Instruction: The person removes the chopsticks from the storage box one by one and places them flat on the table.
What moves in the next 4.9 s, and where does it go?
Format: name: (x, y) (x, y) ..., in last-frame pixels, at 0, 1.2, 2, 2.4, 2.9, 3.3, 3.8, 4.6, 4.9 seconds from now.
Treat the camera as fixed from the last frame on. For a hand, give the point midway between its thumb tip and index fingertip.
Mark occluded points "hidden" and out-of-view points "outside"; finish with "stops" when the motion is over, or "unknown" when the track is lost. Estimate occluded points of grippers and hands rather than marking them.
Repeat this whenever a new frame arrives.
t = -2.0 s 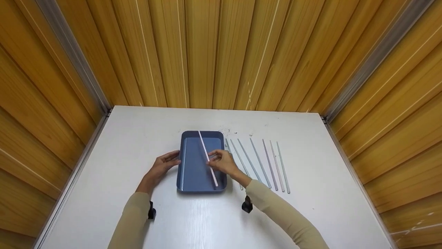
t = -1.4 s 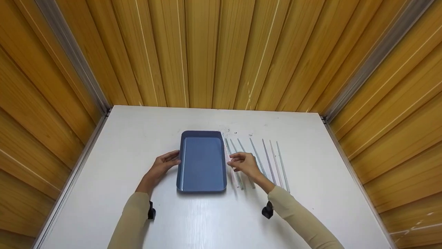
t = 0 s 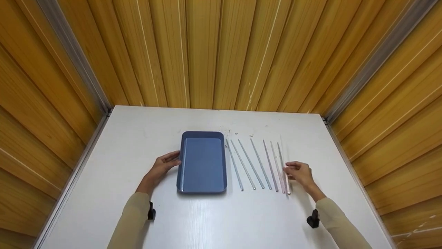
right hand: (289, 169) (293, 173) (283, 163) (255, 159) (225, 154) (207, 154) (194, 162) (189, 166) (190, 166)

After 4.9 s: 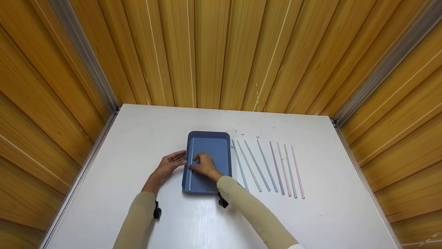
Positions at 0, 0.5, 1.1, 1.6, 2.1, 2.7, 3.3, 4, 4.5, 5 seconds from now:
light blue chopstick: (191, 164) (194, 164) (197, 162) (203, 159) (213, 157) (228, 159) (255, 158) (286, 164) (300, 164) (309, 169)
right hand: (196, 166) (198, 166) (200, 165) (207, 163) (216, 160) (232, 163) (260, 162) (290, 166) (304, 167) (312, 172)

